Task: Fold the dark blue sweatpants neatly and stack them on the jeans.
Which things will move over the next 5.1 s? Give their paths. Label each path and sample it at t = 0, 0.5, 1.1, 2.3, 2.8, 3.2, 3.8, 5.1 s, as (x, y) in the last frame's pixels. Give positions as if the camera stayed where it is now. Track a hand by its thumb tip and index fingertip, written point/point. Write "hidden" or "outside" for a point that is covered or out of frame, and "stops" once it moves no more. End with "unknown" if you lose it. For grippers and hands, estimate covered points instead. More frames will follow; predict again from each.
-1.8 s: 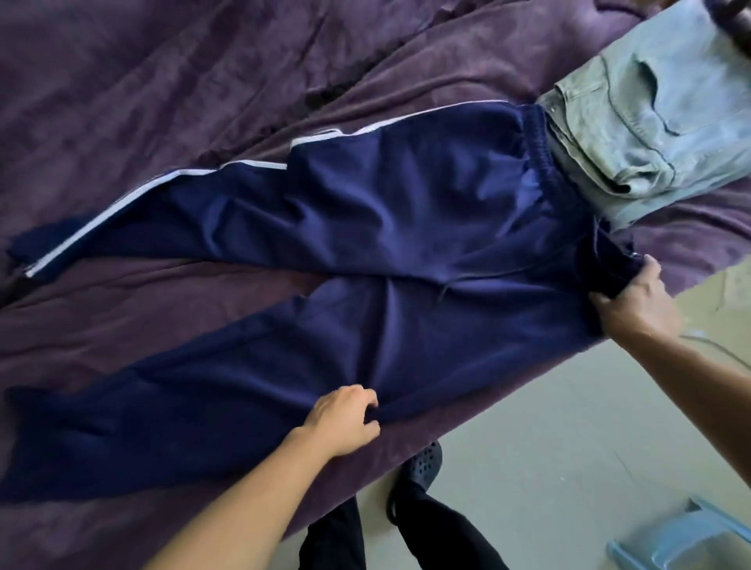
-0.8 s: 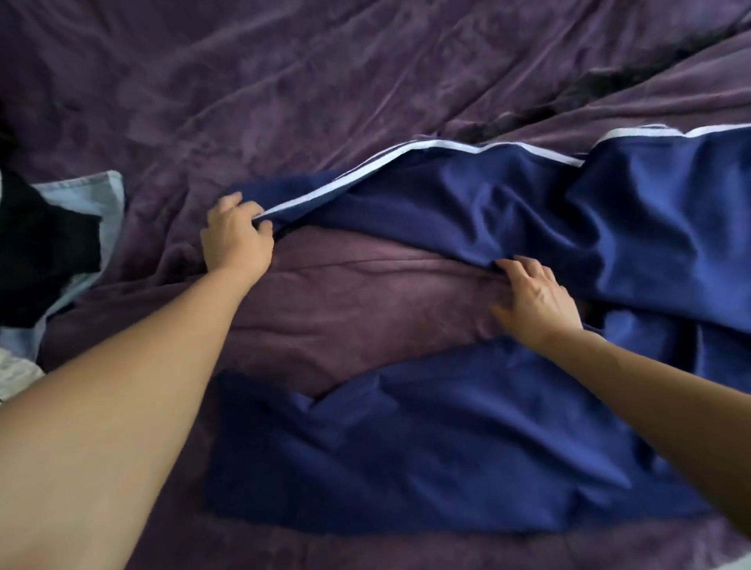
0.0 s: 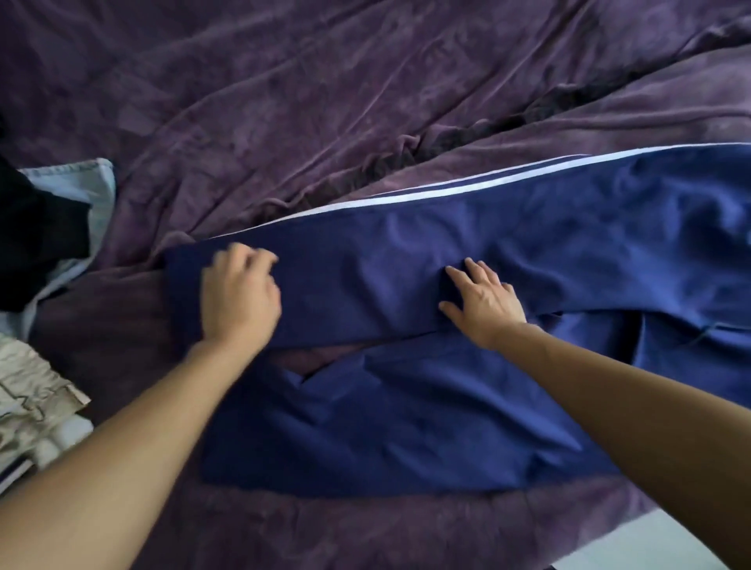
dark blue sweatpants with white stripes: (516, 317) (530, 316) (645, 329) (577, 253) (494, 255) (426, 272) (438, 268) (573, 244)
left hand: (261, 284)/(266, 265) (610, 471)/(594, 431) (580, 480)/(587, 446) (457, 376)/(440, 355) (244, 408)/(198, 371) (167, 319)/(148, 321) (190, 291)/(172, 306) (574, 279)/(562, 247)
right hand: (442, 303)/(451, 264) (725, 364)/(722, 339) outside (626, 303)/(614, 286) (433, 273)/(420, 249) (392, 227)/(403, 226) (352, 278)/(364, 237) outside

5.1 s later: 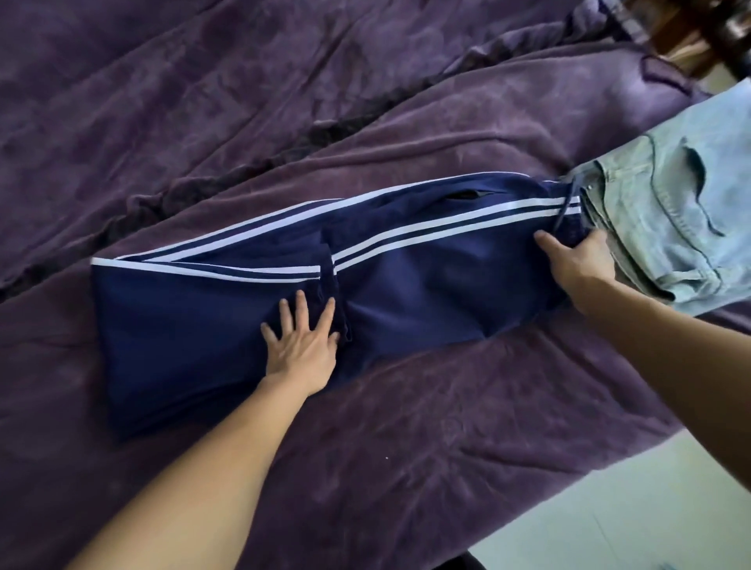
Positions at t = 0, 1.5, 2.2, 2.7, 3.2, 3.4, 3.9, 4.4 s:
dark blue sweatpants with white stripes: (346, 288) (247, 318) (350, 387) outside outside (683, 14) (584, 79) (595, 82)
left hand: (336, 329)/(328, 294) (152, 280)/(111, 250) (215, 326)/(204, 284) (667, 207)/(669, 155) outside (565, 2)/outside (557, 134)/(539, 107) (573, 154)/(561, 130)
right hand: (533, 234)/(569, 240) (311, 248)/(361, 238) (476, 327)/(493, 291) outside outside outside (638, 92)/(647, 62) (660, 128)/(664, 102)

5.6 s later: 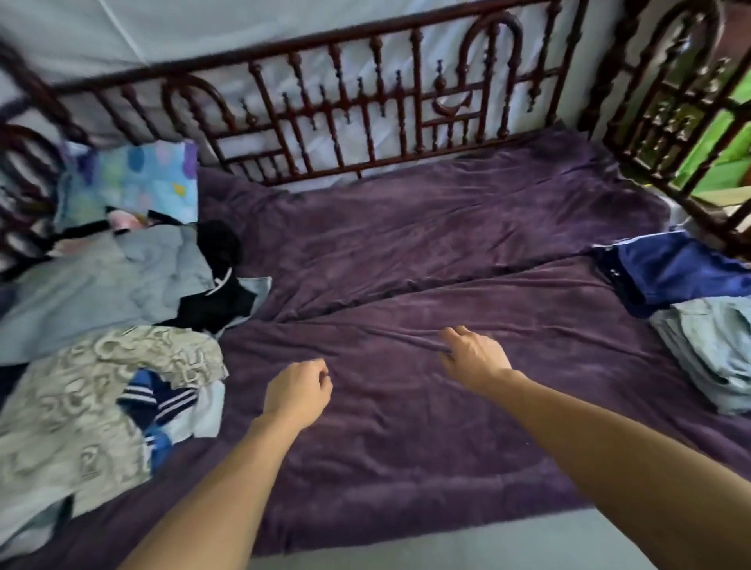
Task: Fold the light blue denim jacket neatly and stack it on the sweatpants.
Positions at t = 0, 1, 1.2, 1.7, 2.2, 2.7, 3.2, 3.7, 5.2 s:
light blue denim jacket: (106, 288) (106, 288) (106, 288) (85, 294) (74, 286) (322, 333) (429, 361) (467, 364) (504, 356)
left hand: (326, 371)/(326, 369) (29, 358)/(24, 343) outside outside outside (214, 179)/(198, 200) (378, 247)/(377, 240) (421, 349)/(417, 345) (451, 378)/(443, 382)
right hand: (440, 350)/(443, 336) (137, 337)/(147, 324) (100, 317)/(104, 292) (80, 310)/(83, 316) (163, 309)/(181, 288) (309, 327)/(373, 267) (521, 334)/(513, 345) (580, 346)/(600, 342) (562, 369)/(596, 389)

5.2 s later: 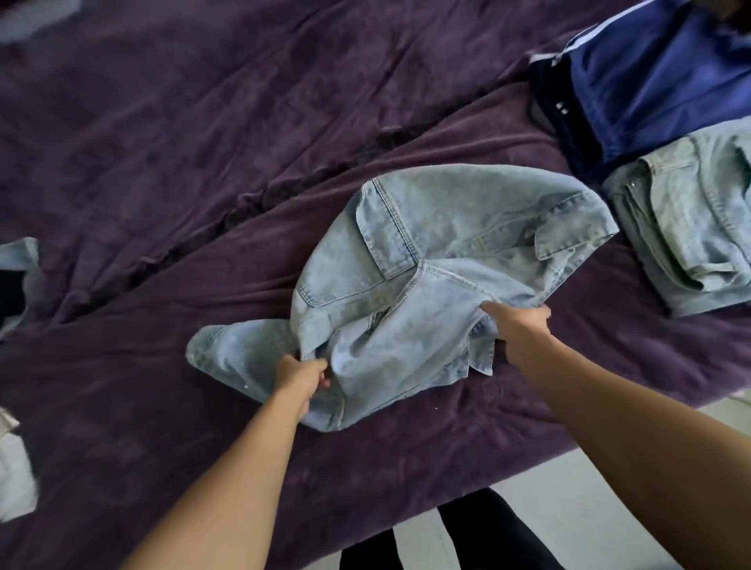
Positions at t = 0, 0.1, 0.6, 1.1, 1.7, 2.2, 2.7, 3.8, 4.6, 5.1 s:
light blue denim jacket: (405, 288) (403, 287) (402, 266) (419, 302) (441, 298) (428, 362) (414, 326) (366, 261) (382, 267) (374, 283)
left hand: (326, 358)/(319, 360) (315, 325)/(313, 335) (80, 220)/(92, 204) (331, 296)/(317, 268) (320, 281)/(304, 275) (360, 374)/(346, 369) (314, 268)/(309, 273) (163, 310)/(169, 309) (309, 268)/(313, 274) (172, 240)/(176, 242)
right hand: (480, 304)/(526, 313) (475, 310)/(490, 322) (635, 207)/(622, 208) (559, 282)/(599, 244) (564, 180)/(557, 208) (539, 356)/(547, 359) (605, 247)/(611, 243) (312, 127)/(331, 130) (420, 405)/(425, 397) (425, 443)/(415, 416)

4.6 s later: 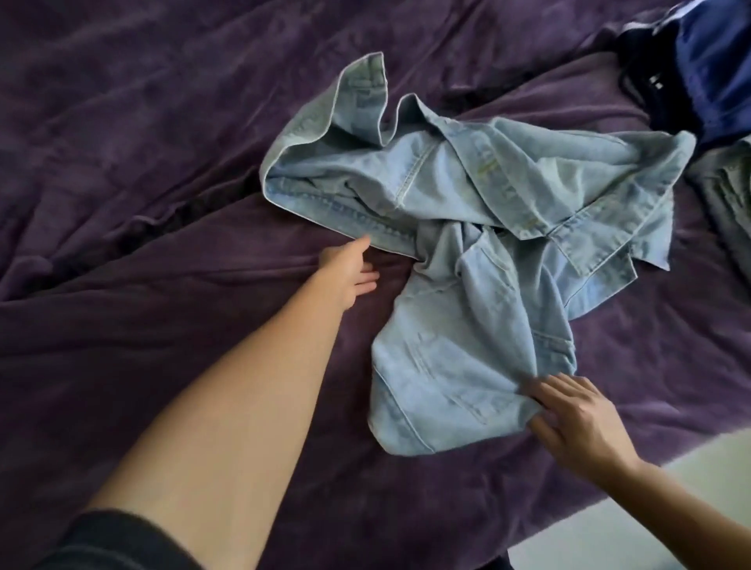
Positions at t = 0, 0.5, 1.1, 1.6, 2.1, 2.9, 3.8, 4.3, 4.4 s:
light blue denim jacket: (469, 241) (456, 261) (432, 265) (397, 276) (413, 274) (462, 294) (560, 279) (516, 326) (516, 328)
left hand: (374, 239)/(369, 249) (197, 187)/(197, 192) (229, 241)/(231, 246) (303, 320)/(305, 317) (448, 424)/(451, 399) (456, 422)/(457, 411) (561, 250)/(540, 240) (530, 320)/(534, 304) (432, 279)/(423, 257)
right hand: (535, 408)/(530, 398) (524, 455)/(507, 422) (416, 438)/(431, 450) (467, 381)/(462, 382) (621, 219)/(637, 225) (626, 233)/(624, 237) outside (709, 268)/(693, 262) (626, 275)/(617, 272)

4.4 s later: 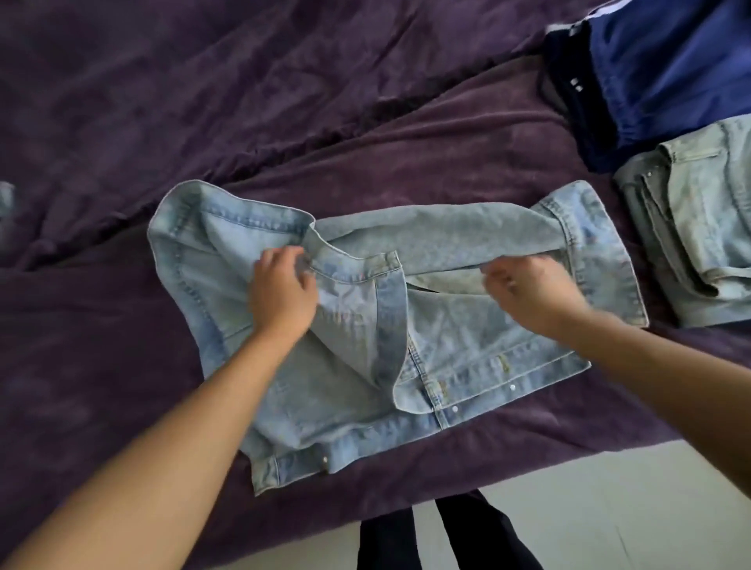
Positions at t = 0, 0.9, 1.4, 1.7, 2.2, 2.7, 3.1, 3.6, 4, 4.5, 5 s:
light blue denim jacket: (387, 323) (358, 329) (333, 306) (330, 292) (352, 302) (363, 302) (363, 325) (379, 340) (376, 341) (395, 328) (374, 336)
left hand: (300, 274)/(299, 254) (220, 290)/(219, 295) (191, 256)/(188, 264) (179, 219)/(177, 234) (211, 319)/(191, 323) (224, 211)/(194, 168) (180, 339)/(182, 309) (299, 374)/(280, 320) (337, 352)/(330, 320) (445, 313)/(446, 271) (301, 278)/(297, 274)
right hand: (486, 280)/(485, 277) (349, 242)/(349, 207) (351, 167)/(379, 169) (340, 174)/(342, 148) (346, 333)/(347, 296) (373, 175)/(381, 140) (422, 295)/(405, 279) (403, 310)/(411, 267) (490, 250)/(507, 207) (591, 244)/(627, 225) (460, 266)/(456, 214)

